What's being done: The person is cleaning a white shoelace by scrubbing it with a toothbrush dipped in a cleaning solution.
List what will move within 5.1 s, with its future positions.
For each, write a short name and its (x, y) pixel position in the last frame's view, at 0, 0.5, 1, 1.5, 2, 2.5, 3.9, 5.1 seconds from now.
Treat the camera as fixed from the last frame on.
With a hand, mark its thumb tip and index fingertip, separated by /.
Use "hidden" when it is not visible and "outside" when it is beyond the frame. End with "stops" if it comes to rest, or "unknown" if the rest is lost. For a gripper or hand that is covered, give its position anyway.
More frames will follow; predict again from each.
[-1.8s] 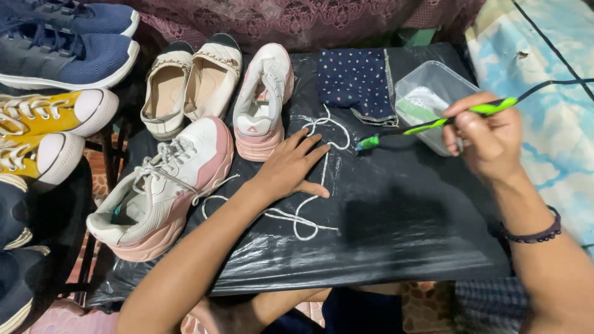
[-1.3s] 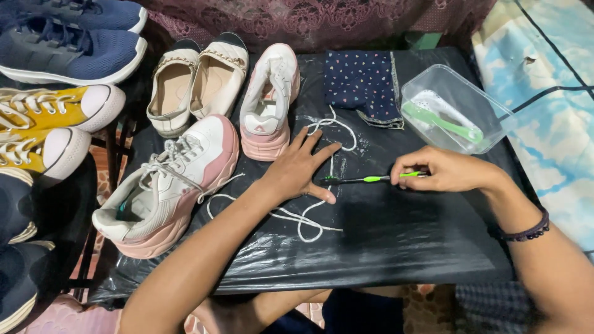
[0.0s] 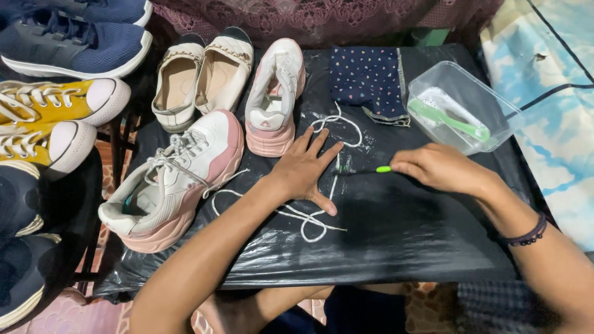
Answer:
green and black toothbrush: (388, 169) (387, 167) (381, 184) (380, 190) (386, 167) (385, 170) (377, 190) (383, 168)
right hand: (394, 170)/(385, 167) (395, 169)/(379, 165) (387, 186)/(367, 183) (386, 187)/(369, 191) (389, 168)/(374, 166) (397, 170)/(379, 170) (379, 187)/(369, 191) (388, 170)/(382, 170)

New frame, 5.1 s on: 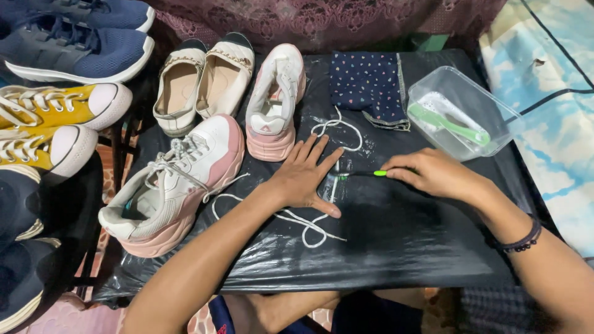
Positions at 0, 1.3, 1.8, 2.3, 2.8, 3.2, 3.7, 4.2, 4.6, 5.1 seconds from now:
green and black toothbrush: (383, 173) (383, 176) (386, 166) (375, 195) (382, 175) (377, 198) (383, 185) (389, 176) (381, 197) (386, 184)
right hand: (388, 175)/(383, 176) (389, 177)/(386, 179) (394, 166)/(396, 173) (387, 189)/(370, 192) (393, 175)/(376, 165) (385, 199)/(374, 198) (389, 188)/(390, 188) (397, 179)/(390, 178) (388, 196)/(373, 195) (393, 189)/(385, 186)

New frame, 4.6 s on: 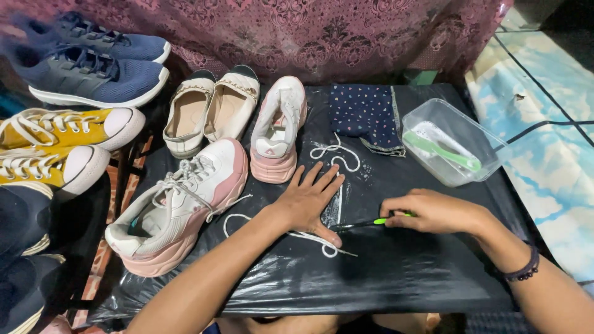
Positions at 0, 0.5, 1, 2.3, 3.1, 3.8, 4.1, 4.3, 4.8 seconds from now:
green and black toothbrush: (381, 221) (385, 208) (386, 197) (386, 193) (386, 201) (380, 203) (379, 213) (382, 200) (387, 196)
left hand: (344, 249)/(342, 179) (344, 248)/(341, 178) (344, 250)/(340, 180) (349, 231)/(337, 174) (343, 245)/(335, 174) (345, 247)/(341, 182) stops
right hand: (387, 220)/(373, 218) (392, 213)/(384, 210) (393, 201)/(383, 197) (391, 195)/(383, 193) (394, 203)/(379, 195) (386, 206)/(372, 199) (383, 215)/(375, 213) (386, 205)/(378, 205) (387, 201)/(384, 197)

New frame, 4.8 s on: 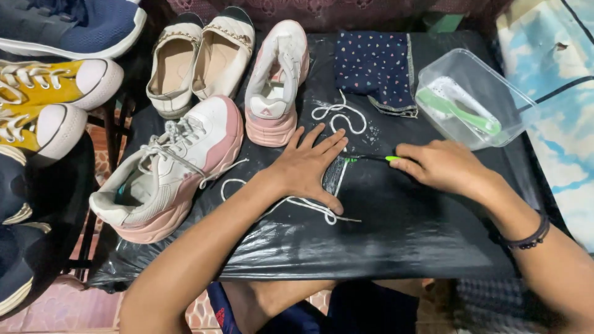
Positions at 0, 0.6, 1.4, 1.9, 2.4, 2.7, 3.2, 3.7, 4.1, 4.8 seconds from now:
green and black toothbrush: (394, 159) (429, 124) (481, 102) (486, 83) (481, 86) (493, 83) (495, 88) (511, 82) (510, 80) (397, 181)
left hand: (347, 217)/(344, 142) (341, 215)/(346, 138) (340, 212)/(345, 137) (341, 212)/(346, 137) (341, 213)/(347, 137) (342, 213)/(347, 137) (341, 213)/(348, 139) (342, 194)/(351, 152) (336, 214)/(349, 152) (338, 218)/(348, 146)
right hand: (395, 164)/(391, 160) (434, 141)/(437, 136) (492, 112)/(488, 101) (491, 82)/(492, 74) (490, 81)/(488, 76) (514, 71)/(509, 70) (511, 73)/(507, 79) (532, 65)/(526, 71) (540, 60)/(532, 67) (431, 187)/(407, 183)

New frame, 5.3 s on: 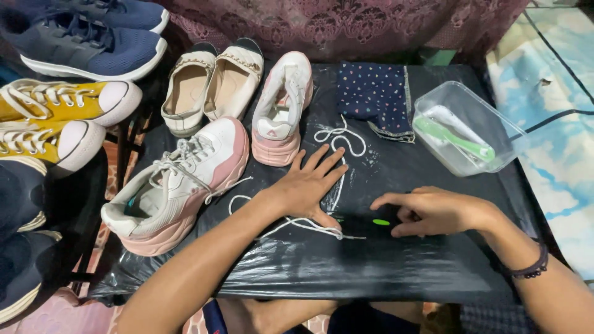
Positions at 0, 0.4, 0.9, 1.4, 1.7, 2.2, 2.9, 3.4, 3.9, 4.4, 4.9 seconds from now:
green and black toothbrush: (383, 222) (383, 213) (408, 196) (381, 189) (379, 187) (381, 199) (388, 178) (383, 194) (386, 180) (382, 182) (381, 178)
loose white shoelace: (337, 196) (339, 197) (334, 208) (333, 211) (338, 181) (343, 192) (348, 197) (344, 191) (351, 194) (352, 203) (347, 192)
left hand: (338, 233)/(347, 166) (344, 228)/(351, 170) (346, 195)/(355, 184) (350, 177)/(345, 177) (347, 145)/(344, 146) (340, 202)/(344, 167) (346, 193)/(343, 167) (357, 210)/(343, 158) (368, 223)/(340, 199) (359, 226)/(329, 225) (315, 206)/(313, 189)
right hand: (395, 233)/(372, 209) (394, 217)/(385, 213) (424, 201)/(408, 184) (394, 194)/(371, 181) (392, 192)/(367, 174) (393, 200)/(368, 187) (393, 180)/(392, 179) (393, 191)/(381, 192) (391, 182)/(389, 180) (390, 183)/(375, 174) (388, 179)/(373, 166)

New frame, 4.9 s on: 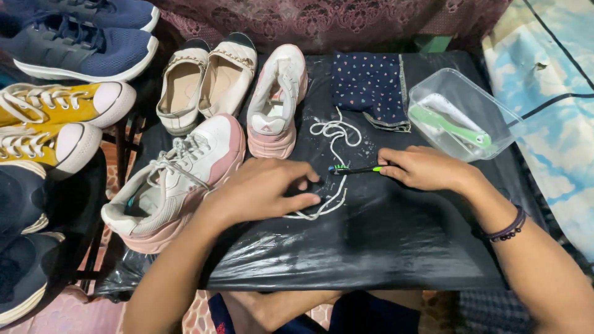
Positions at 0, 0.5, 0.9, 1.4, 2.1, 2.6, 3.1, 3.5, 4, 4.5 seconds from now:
green and black toothbrush: (378, 169) (377, 168) (378, 169) (379, 168) (378, 183) (381, 180) (378, 179) (372, 188) (371, 193) (369, 178)
loose white shoelace: (343, 184) (344, 185) (345, 183) (346, 187) (342, 184) (344, 193) (337, 196) stops
left hand: (311, 198)/(310, 182) (347, 215)/(349, 202) (354, 230)/(362, 217) (344, 187)/(342, 156) (357, 205)/(338, 146) (353, 209)/(339, 140) (348, 224)/(343, 142) (348, 227)/(344, 144) stops
right hand: (385, 169)/(370, 157) (384, 170)/(369, 155) (384, 170)/(369, 154) (385, 170)/(368, 157) (385, 179)/(370, 177) (386, 177)/(391, 185) (376, 178)/(383, 182) (372, 188)/(374, 191) (373, 192)/(375, 195) (369, 179)/(367, 178)

